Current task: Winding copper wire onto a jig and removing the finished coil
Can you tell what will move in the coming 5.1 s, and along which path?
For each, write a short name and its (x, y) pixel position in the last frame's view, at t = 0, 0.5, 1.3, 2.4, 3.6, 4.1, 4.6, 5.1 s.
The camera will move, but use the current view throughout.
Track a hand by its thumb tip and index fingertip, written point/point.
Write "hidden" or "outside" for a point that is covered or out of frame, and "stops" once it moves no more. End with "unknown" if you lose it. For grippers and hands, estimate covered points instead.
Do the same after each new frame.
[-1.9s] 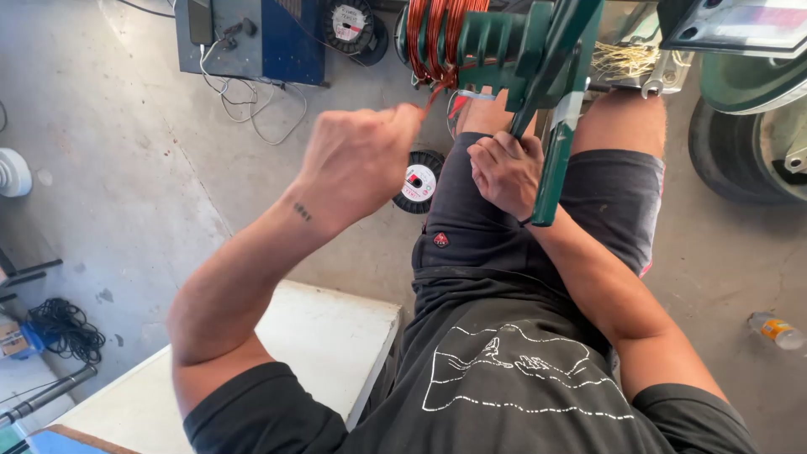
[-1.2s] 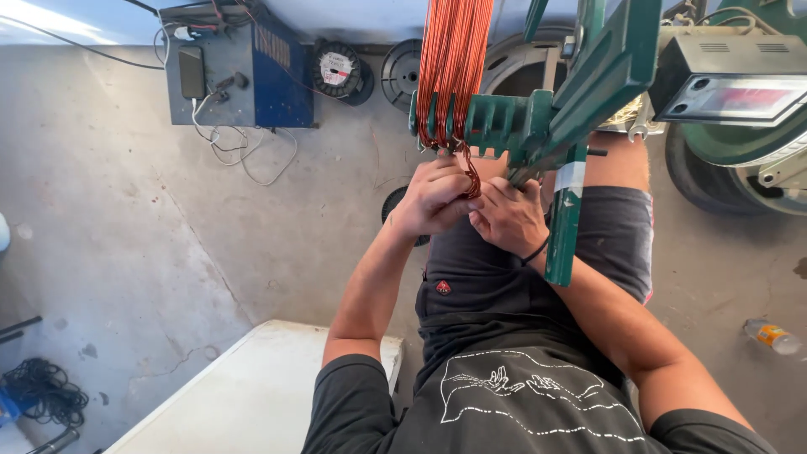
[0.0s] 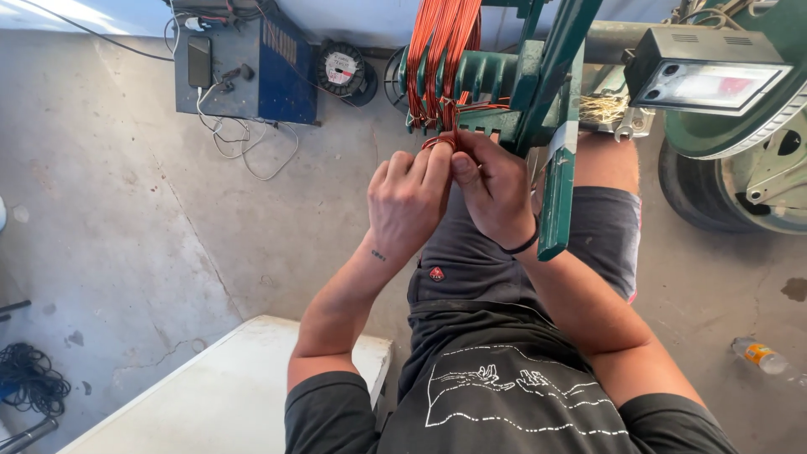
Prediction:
copper wire lead bundle: (440, 141) (437, 148) (438, 140) (437, 162) (449, 145) (437, 169) (447, 172) (453, 163)
left hand: (441, 159)/(444, 146) (394, 152)/(422, 160) (423, 157)/(423, 166) (440, 170)/(428, 181) (430, 171)/(446, 178) (444, 170)/(425, 188) (438, 196)/(437, 203) (445, 190)/(442, 201)
right hand: (458, 148)/(444, 129) (454, 144)/(442, 137) (459, 140)/(447, 121) (445, 154)/(434, 145) (436, 154)/(447, 129) (456, 150)/(446, 152) (472, 117)/(425, 129) (475, 126)/(465, 149)

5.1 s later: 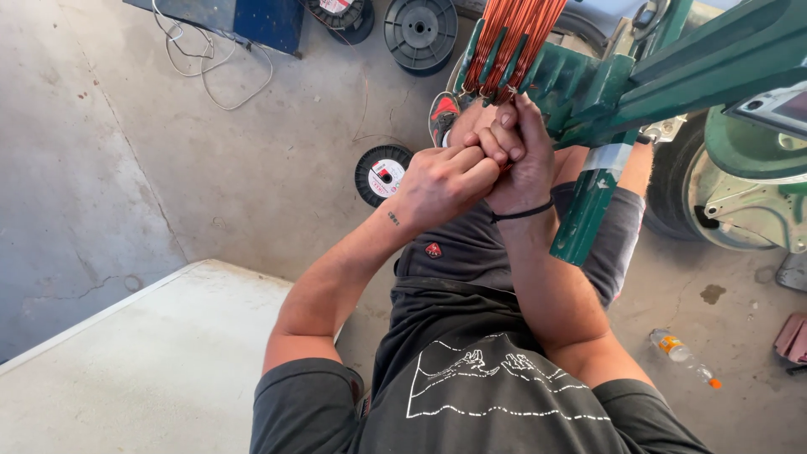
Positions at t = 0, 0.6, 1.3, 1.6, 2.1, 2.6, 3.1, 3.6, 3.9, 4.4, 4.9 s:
copper wire lead bundle: (497, 139) (490, 153) (487, 153) (487, 151) (488, 149) (492, 139) (487, 146) (484, 126) (480, 128) (473, 131) (476, 121)
green winding jig with copper coil: (599, 88) (598, 88) (585, 90) (581, 88) (600, 68) (612, 54) (596, 78) (598, 76) (590, 79) (594, 86) (597, 87)
left hand: (489, 170)/(477, 180) (485, 169)/(468, 178) (479, 153)/(466, 169) (481, 156)/(467, 166) (489, 151)/(485, 130) (485, 133)/(482, 140) (498, 144)/(498, 123) (470, 136)/(464, 141) (458, 129)/(475, 123) (468, 135)/(459, 121) (487, 121)/(481, 128)
right hand: (526, 100)/(510, 124) (503, 107)/(514, 94) (508, 100)/(509, 108) (506, 90)/(502, 112) (526, 94)/(526, 84) (521, 81)/(531, 83) (501, 95)/(513, 92) (514, 92)/(509, 81) (504, 85)/(493, 103) (500, 92)/(485, 100) (498, 93)/(488, 92)

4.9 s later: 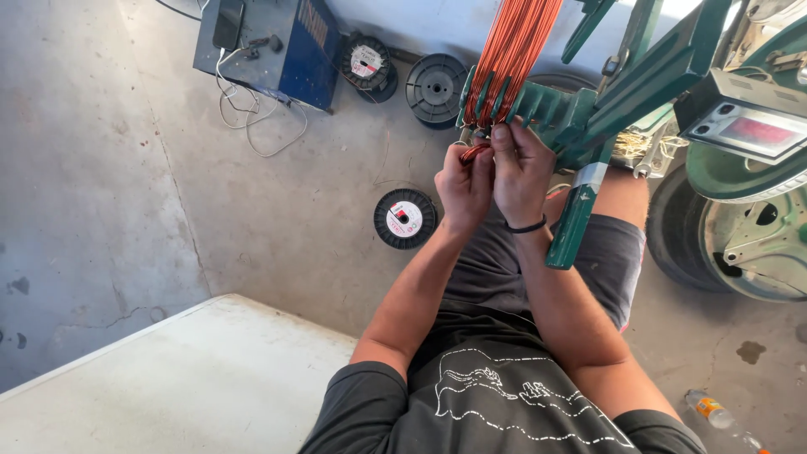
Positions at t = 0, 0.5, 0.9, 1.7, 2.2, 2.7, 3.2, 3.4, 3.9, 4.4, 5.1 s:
copper wire lead bundle: (474, 151) (488, 139) (482, 133) (481, 136) (486, 137) (493, 108) stops
green winding jig with copper coil: (567, 119) (557, 119) (558, 110) (567, 107) (568, 116) (599, 64) (597, 68) (580, 82) (562, 98) (570, 83) (585, 63)
left hand: (485, 153)/(480, 159) (482, 150)/(474, 140) (499, 147)/(478, 145) (490, 140)/(485, 128) (489, 142)/(487, 139) (454, 98)/(444, 68) (492, 95)/(491, 91) (486, 106)/(483, 105) (480, 112)/(478, 95) (467, 110)/(468, 87) (499, 113)/(484, 106)
right hand: (491, 127)/(484, 128) (512, 136)/(491, 113) (505, 129)/(495, 110) (508, 114)/(498, 106) (505, 132)/(503, 120) (488, 157)/(507, 114) (577, 166)/(569, 149) (560, 165)/(571, 163) (565, 160)/(560, 167) (606, 147)/(584, 156) (520, 214)/(563, 163)

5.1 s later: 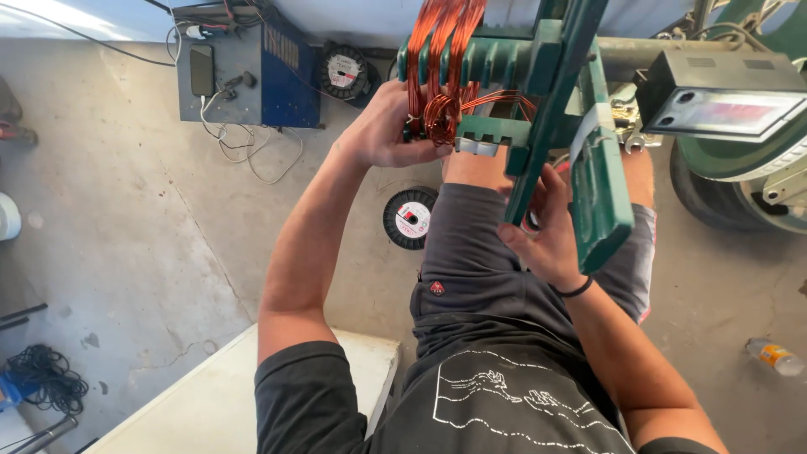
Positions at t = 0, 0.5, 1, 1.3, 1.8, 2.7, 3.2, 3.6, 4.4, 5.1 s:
copper wire lead bundle: (414, 107) (390, 110) (392, 164) (396, 185) (402, 200) (353, 240) (402, 258) (368, 206) (371, 129) (316, 130)
green winding jig with copper coil: (536, 66) (548, 56) (541, 91) (537, 99) (542, 98) (552, 78) (561, 78) (572, 68) (560, 89) (566, 93)
left hand: (450, 145)/(436, 138) (377, 111)/(366, 112) (376, 202)/(387, 194) (389, 217)/(402, 212) (394, 234)/(409, 228) (321, 263)/(353, 266) (395, 289)/(406, 294) (362, 243)/(378, 244) (297, 109)/(309, 138) (299, 137)/(339, 160)
right hand: (504, 229)/(540, 166) (500, 224)/(511, 190) (491, 199)/(504, 171) (495, 193)/(508, 163) (495, 191)/(508, 165) (498, 202)/(512, 175) (499, 200)/(515, 162) (505, 211)/(521, 166) (502, 211)/(515, 168) (499, 205)/(509, 167)

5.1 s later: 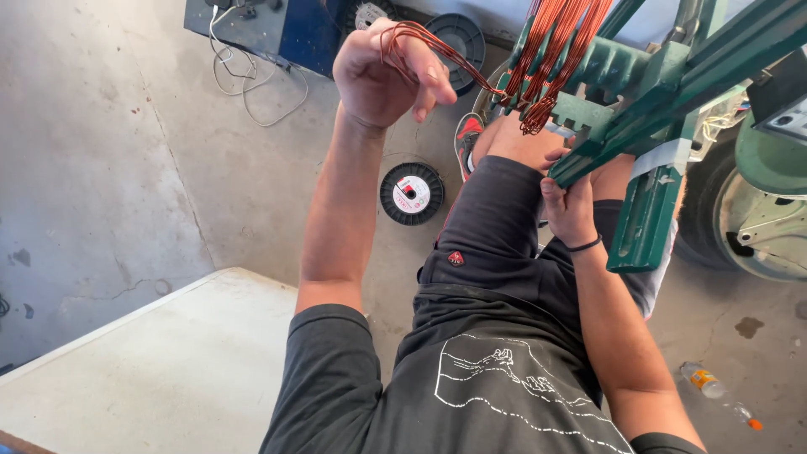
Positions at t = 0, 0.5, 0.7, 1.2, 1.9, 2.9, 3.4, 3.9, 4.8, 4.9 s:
copper wire lead bundle: (414, 40) outside (438, 6) outside outside outside outside (468, 105) (485, 87) (476, 82)
green winding jig with copper coil: (656, 76) (677, 43) (673, 51) (696, 8) (696, 8) (696, 8) (696, 8) (696, 8) outside outside
left hand: (392, 44)/(428, 83) (405, 17)/(452, 23) (424, 34)/(483, 35) (402, 24)/(450, 41) outside outside outside (442, 128)/(423, 127) (482, 101)/(473, 103) (477, 95)/(478, 78)
right hand: (548, 181)/(563, 145) (552, 193)/(573, 148) (552, 193)/(573, 148) (550, 186)/(551, 174) (410, 10)/outside outside outside (521, 81)/(533, 4) (555, 125)/(559, 102) (557, 128)/(560, 105)

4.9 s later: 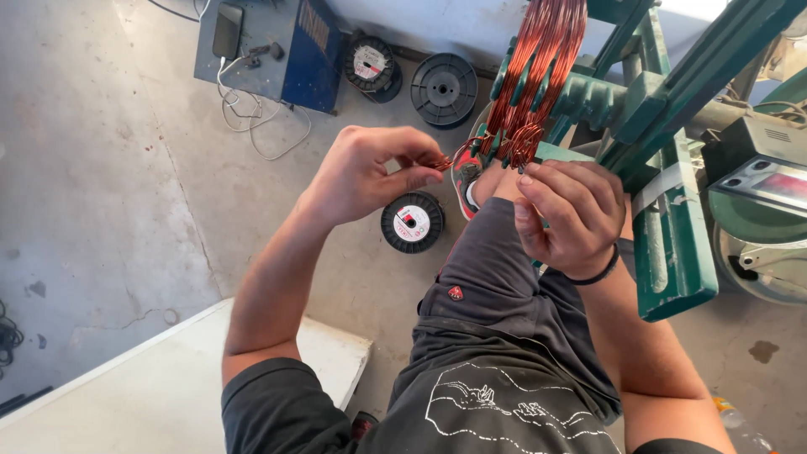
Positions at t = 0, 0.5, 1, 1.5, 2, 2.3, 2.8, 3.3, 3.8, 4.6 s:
copper wire lead bundle: (441, 163) (441, 172) (462, 155) (462, 155) (441, 166) (453, 158) (458, 155) (459, 159) (457, 155) (478, 153)
green winding jig with copper coil: (633, 103) (626, 129) (622, 143) (590, 159) (605, 147) (603, 145) (583, 162) (609, 144) (600, 144) (625, 133)
left hand: (443, 173)/(443, 160) (419, 143)/(452, 181) (432, 167)/(449, 164) (422, 174)/(419, 180) (451, 170)/(433, 178) (442, 163)/(421, 179) (447, 169)/(423, 186) (452, 136)/(462, 180) (470, 158)/(451, 170) (471, 158)/(469, 171)
right hand: (517, 201)/(520, 179) (515, 219)/(515, 196) (520, 232)/(505, 207) (505, 223)/(490, 208) (503, 229)/(495, 217) (507, 230)/(494, 215) (503, 219)/(491, 213) (505, 229)/(495, 216) (512, 227)/(496, 216) (530, 217)/(504, 214)

